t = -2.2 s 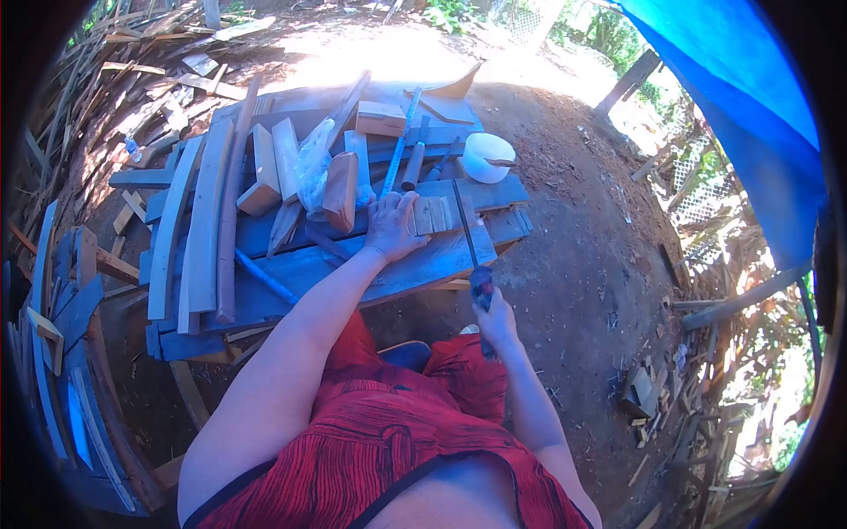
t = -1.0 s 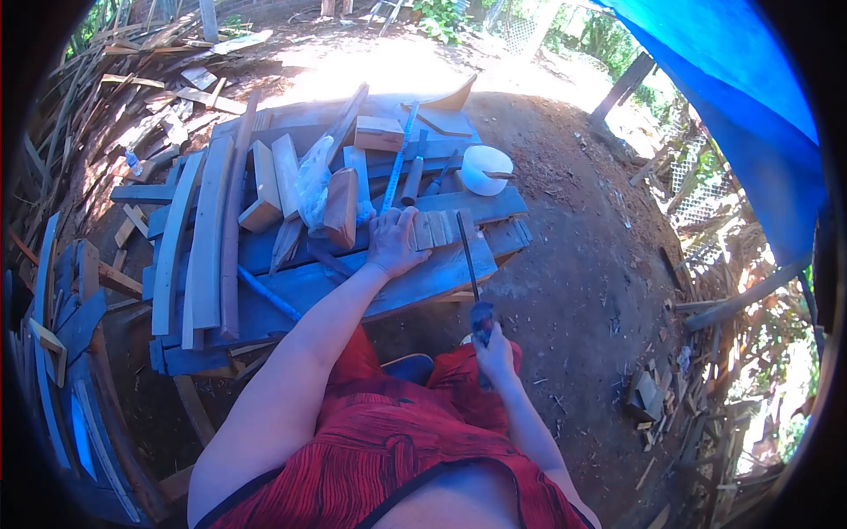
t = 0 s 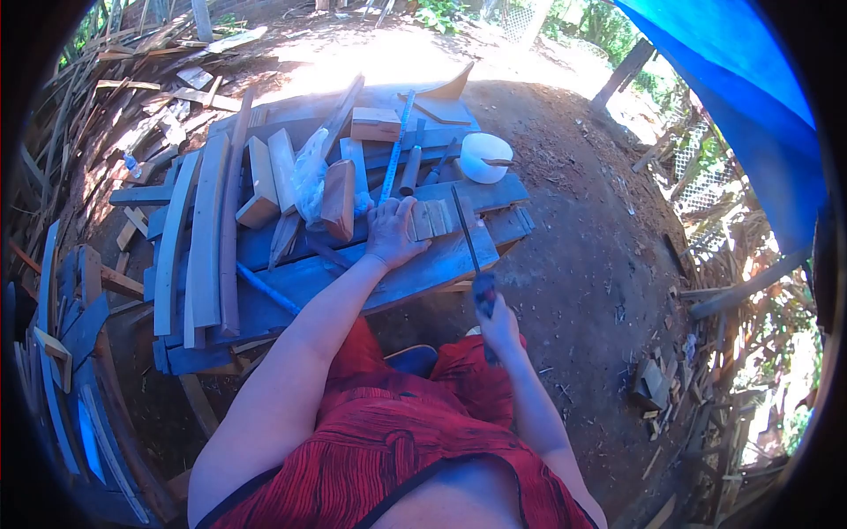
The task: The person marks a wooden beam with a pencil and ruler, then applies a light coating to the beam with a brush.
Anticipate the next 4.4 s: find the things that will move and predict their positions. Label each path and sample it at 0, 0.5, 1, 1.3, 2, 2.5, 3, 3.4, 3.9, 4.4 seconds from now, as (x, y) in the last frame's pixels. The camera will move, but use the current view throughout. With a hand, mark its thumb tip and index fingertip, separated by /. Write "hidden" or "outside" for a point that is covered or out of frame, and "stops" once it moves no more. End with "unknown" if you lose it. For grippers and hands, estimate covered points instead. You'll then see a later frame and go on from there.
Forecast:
hand saw with dark red-and-black handle: (476, 264) (477, 288) (465, 228) (477, 283) (475, 274) (463, 225) (477, 267) (468, 243) (468, 235) (478, 288)
right hand: (477, 306)/(488, 298) (477, 329)/(487, 320) (466, 267)/(479, 259) (475, 324)/(486, 314) (475, 316)/(486, 306) (466, 264)/(478, 258) (478, 308)/(488, 299) (471, 286)/(484, 279) (472, 279)/(484, 273) (479, 331)/(490, 320)

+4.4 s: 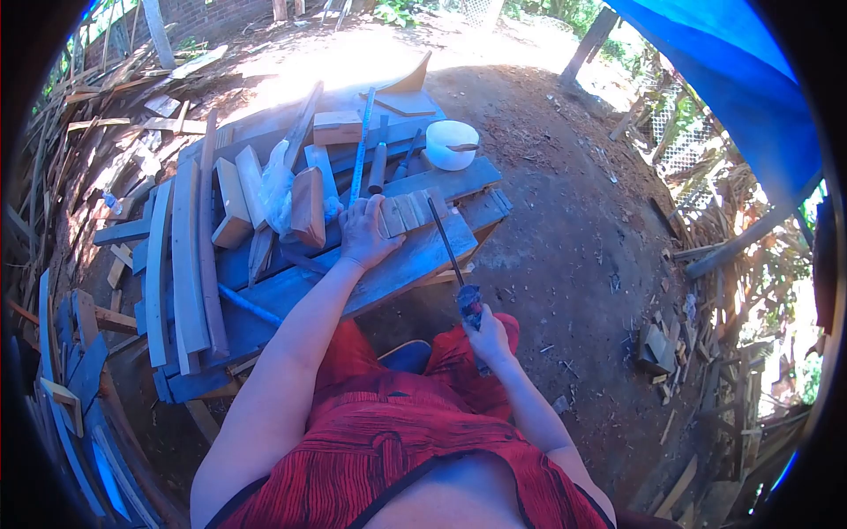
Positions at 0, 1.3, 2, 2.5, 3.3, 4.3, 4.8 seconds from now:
hand saw with dark red-and-black handle: (459, 276) (450, 257) (446, 243) (441, 232) (438, 224) (455, 276) (443, 239)
right hand: (465, 320)/(476, 307) (454, 302)/(465, 290) (452, 285)/(463, 275) (449, 275)/(461, 265) (446, 268)/(458, 258) (458, 318)/(468, 305) (448, 284)/(458, 272)

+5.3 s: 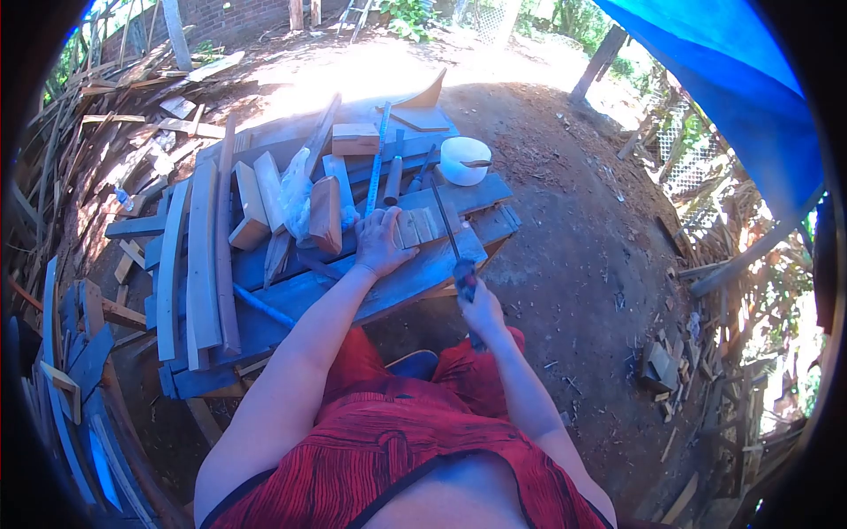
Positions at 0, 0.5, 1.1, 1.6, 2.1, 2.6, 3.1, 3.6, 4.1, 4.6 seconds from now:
hand saw with dark red-and-black handle: (457, 254) (465, 285) (466, 280) (453, 245) (456, 248) (466, 282) (463, 272) (451, 236) (456, 252) (467, 286)
right hand: (461, 297)/(472, 288) (469, 327)/(480, 318) (469, 322)/(479, 312) (458, 286)/(470, 277) (463, 288)/(473, 277) (470, 323)/(480, 312) (465, 314)/(476, 305) (458, 278)/(470, 268) (461, 290)/(471, 282) (470, 327)/(481, 318)

